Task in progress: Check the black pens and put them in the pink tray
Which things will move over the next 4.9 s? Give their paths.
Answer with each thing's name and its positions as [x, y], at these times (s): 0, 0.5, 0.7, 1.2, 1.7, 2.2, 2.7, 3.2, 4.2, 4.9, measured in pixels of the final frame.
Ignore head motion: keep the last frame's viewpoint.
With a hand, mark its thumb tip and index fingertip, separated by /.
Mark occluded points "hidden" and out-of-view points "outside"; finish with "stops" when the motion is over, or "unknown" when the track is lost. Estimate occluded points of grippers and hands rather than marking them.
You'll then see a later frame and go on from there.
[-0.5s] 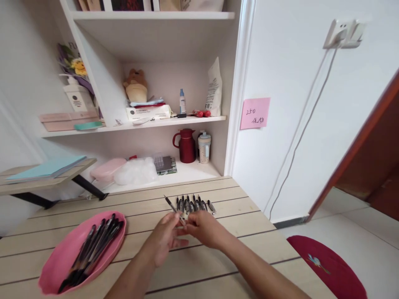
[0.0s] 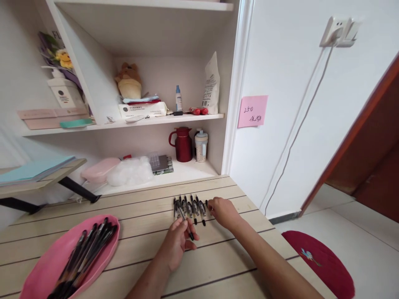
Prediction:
black pen: [185, 222] [192, 225] [195, 225] [199, 228] [200, 228] [199, 227] stops
left hand: [188, 221]/[191, 223] [196, 228]/[198, 225] [200, 231]/[202, 226] stops
right hand: [215, 211]/[212, 212] [214, 210]/[212, 211] [208, 203]/[207, 204] [207, 200]/[202, 191] [207, 204]/[201, 193] [202, 206]/[199, 199] [199, 205]/[201, 206] [200, 204]/[201, 204] [200, 204]/[201, 205] [208, 194]/[206, 196]

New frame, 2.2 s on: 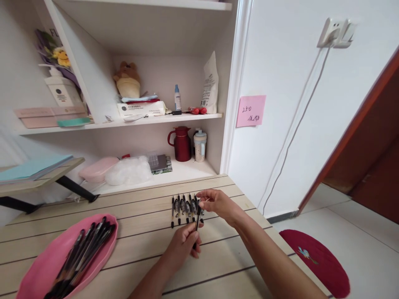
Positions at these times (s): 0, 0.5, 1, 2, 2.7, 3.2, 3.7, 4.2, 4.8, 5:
black pen: [197, 226] [197, 225] [196, 225] [197, 225] [195, 225] [196, 225] [198, 226] [198, 225] [191, 215] [163, 198]
clear and black pen cap: hidden hidden hidden hidden [208, 205] [210, 200] [204, 193] [200, 201] [193, 197] [167, 187]
left hand: [200, 234]/[203, 225] [200, 232]/[203, 224] [200, 232]/[203, 224] [199, 232]/[202, 224] [199, 231]/[202, 224] [199, 232]/[202, 225] [199, 234]/[203, 226] [199, 234]/[203, 231] [194, 225]/[197, 219] [169, 211]/[172, 205]
right hand: [200, 205]/[197, 198] [197, 204]/[200, 205] [198, 203]/[199, 203] [198, 202]/[200, 204] [206, 193]/[204, 195] [213, 204]/[212, 202] [204, 193]/[202, 190] [199, 208]/[199, 206] [204, 195]/[203, 196] [206, 201]/[210, 208]

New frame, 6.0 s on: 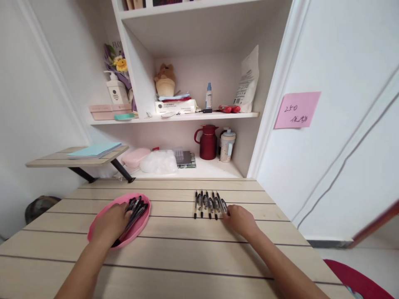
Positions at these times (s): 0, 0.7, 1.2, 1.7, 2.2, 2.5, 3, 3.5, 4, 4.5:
black pen: [221, 205] [197, 213] [209, 216] [213, 218] [213, 218] [213, 217] [214, 218] [214, 217] [214, 217] [211, 215]
left hand: [133, 210]/[133, 210] [201, 212]/[203, 216] [210, 221]/[213, 227] [214, 225]/[217, 230] [214, 226]/[216, 232] [214, 226]/[217, 229] [213, 225]/[218, 228] [213, 226]/[218, 228] [213, 226]/[218, 227] [211, 224]/[215, 225]
right hand: [227, 214]/[229, 218] [232, 204]/[231, 204] [231, 208]/[228, 206] [221, 198]/[221, 197] [218, 202]/[222, 206] [219, 201]/[221, 204] [218, 203]/[220, 204] [220, 203]/[223, 205] [219, 204]/[221, 204] [228, 196]/[225, 197]

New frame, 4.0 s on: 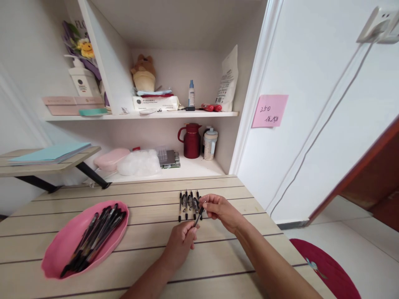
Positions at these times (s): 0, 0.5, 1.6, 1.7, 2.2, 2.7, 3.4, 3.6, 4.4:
black pen: [198, 219] [195, 217] [199, 216] [199, 217] [197, 217] [178, 198] [91, 226] hidden hidden
black pen: [199, 206] [199, 206] [199, 206] [199, 206] [199, 206] [199, 206] [199, 206] [199, 206] [173, 216]
clear and black pen cap: [208, 204] [208, 204] [208, 196] [206, 197] [202, 202] [181, 186] hidden hidden hidden
left hand: [197, 229]/[202, 230] [195, 228]/[199, 228] [197, 230]/[201, 231] [197, 229]/[201, 231] [196, 228]/[201, 231] [174, 209]/[179, 204] [95, 224]/[94, 226] [129, 220]/[132, 216] [176, 213]/[178, 216]
right hand: [202, 206]/[204, 205] [211, 196]/[209, 197] [206, 196]/[207, 187] [202, 201]/[203, 193] [199, 206]/[199, 203] [210, 203]/[211, 209] [210, 208]/[212, 215] [201, 214]/[206, 219] [208, 204]/[207, 204]

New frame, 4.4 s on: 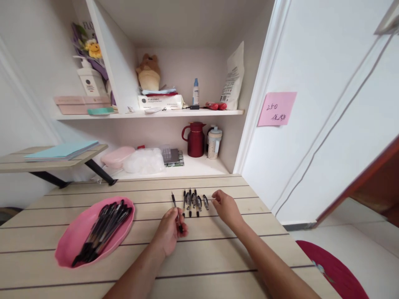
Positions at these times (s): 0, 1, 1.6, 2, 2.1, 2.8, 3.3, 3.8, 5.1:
black pen: [177, 213] [195, 216] [196, 216] [196, 217] [197, 217] [197, 217] [197, 217] [197, 217] [193, 213]
clear and black pen cap: [206, 202] [206, 202] hidden hidden hidden hidden hidden hidden [216, 184]
left hand: [180, 210]/[182, 213] [195, 223]/[197, 229] [197, 222]/[198, 229] [197, 223]/[198, 230] [197, 224]/[199, 230] [197, 225]/[199, 230] [197, 225]/[199, 231] [197, 225]/[199, 232] [193, 220]/[195, 226]
right hand: [211, 202]/[211, 202] [207, 197]/[208, 196] [203, 202]/[203, 199] [202, 203]/[204, 206] [201, 203]/[205, 207] [202, 202]/[204, 206] [203, 202]/[207, 208] [204, 203]/[204, 206] [212, 184]/[214, 185]

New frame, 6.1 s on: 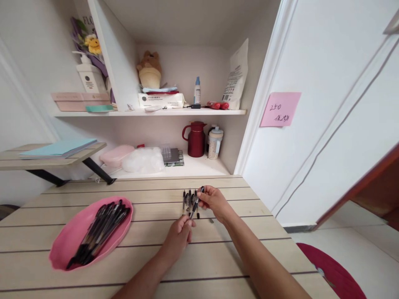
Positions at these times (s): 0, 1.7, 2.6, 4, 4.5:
black pen: [194, 209] [91, 224] hidden hidden hidden
black pen: [197, 204] [197, 204] [196, 197] [194, 197] [192, 198]
left hand: [192, 222]/[194, 228] [95, 219]/[85, 227] [180, 213]/[183, 213] [193, 205]/[196, 207] [191, 205]/[194, 209]
right hand: [197, 194]/[199, 194] [214, 198]/[215, 201] [199, 209]/[201, 213] [205, 180]/[204, 182] [200, 186]/[199, 185]

